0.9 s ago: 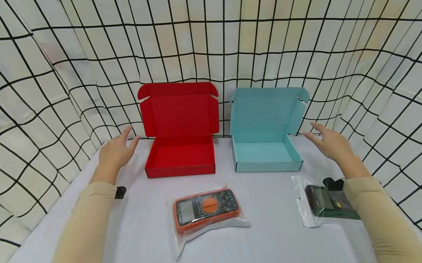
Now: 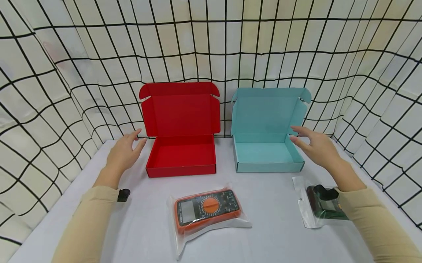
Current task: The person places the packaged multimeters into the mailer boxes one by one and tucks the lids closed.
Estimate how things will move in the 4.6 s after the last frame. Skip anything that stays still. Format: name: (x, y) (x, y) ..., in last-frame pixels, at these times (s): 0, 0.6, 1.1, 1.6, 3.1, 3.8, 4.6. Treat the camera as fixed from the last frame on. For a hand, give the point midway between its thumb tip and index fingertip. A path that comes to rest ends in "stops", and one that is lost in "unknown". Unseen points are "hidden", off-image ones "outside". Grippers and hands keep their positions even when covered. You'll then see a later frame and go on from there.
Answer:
left hand: (136, 134) (142, 140) (140, 146) (143, 150) (147, 158) stops
right hand: (282, 133) (249, 147) (219, 172) (198, 196) (190, 216) unknown

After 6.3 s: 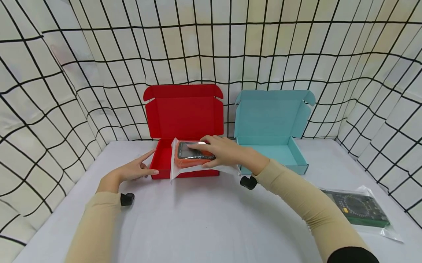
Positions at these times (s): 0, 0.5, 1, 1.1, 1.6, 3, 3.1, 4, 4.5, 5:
orange multimeter in plastic bag: (202, 154) (199, 149) (197, 147) (196, 147) (192, 146) (187, 141) (187, 142) (188, 153) stops
right hand: (189, 157) (186, 150) (185, 149) (184, 149) (180, 148) (174, 144) (174, 146) (175, 155) (176, 158) unknown

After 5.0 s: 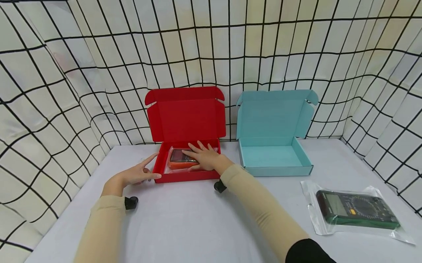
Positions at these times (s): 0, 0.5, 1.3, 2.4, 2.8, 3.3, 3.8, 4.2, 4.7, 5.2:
left hand: (152, 164) (152, 164) (152, 162) (136, 132) (141, 131) (145, 130) (146, 132) (150, 134) (149, 134) (145, 134)

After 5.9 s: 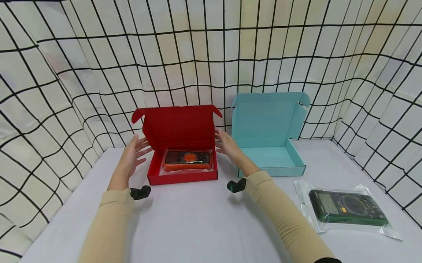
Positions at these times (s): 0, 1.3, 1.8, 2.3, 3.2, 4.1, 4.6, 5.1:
red mailer box: (181, 147) (181, 151) (181, 152) (181, 153) (181, 153) (182, 156) (182, 158) (182, 161)
left hand: (137, 136) (129, 133) (135, 129) (140, 134) (141, 141) (142, 148) (144, 152) (144, 155)
right hand: (208, 131) (208, 134) (207, 126) (201, 134) (202, 137) (202, 144) (202, 148) (201, 153)

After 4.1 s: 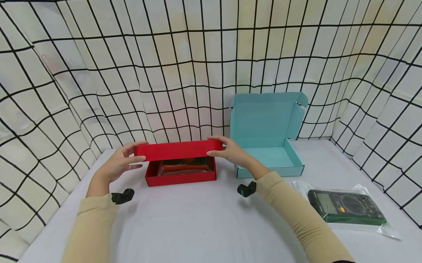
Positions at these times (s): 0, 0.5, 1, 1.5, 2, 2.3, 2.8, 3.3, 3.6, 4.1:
left hand: (140, 149) (142, 153) (142, 156) (143, 159) (144, 161) (147, 158) (155, 158) (159, 160) (160, 163) (161, 165)
right hand: (200, 145) (200, 149) (199, 154) (199, 157) (197, 159) (197, 160) (196, 161) (195, 164) (194, 166) (193, 168)

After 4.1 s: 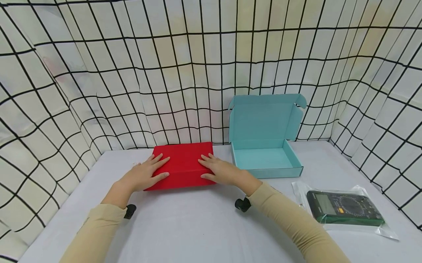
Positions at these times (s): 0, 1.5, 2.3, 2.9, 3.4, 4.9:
right hand: (193, 169) (194, 177) (202, 178) (211, 177) (210, 180) (207, 184)

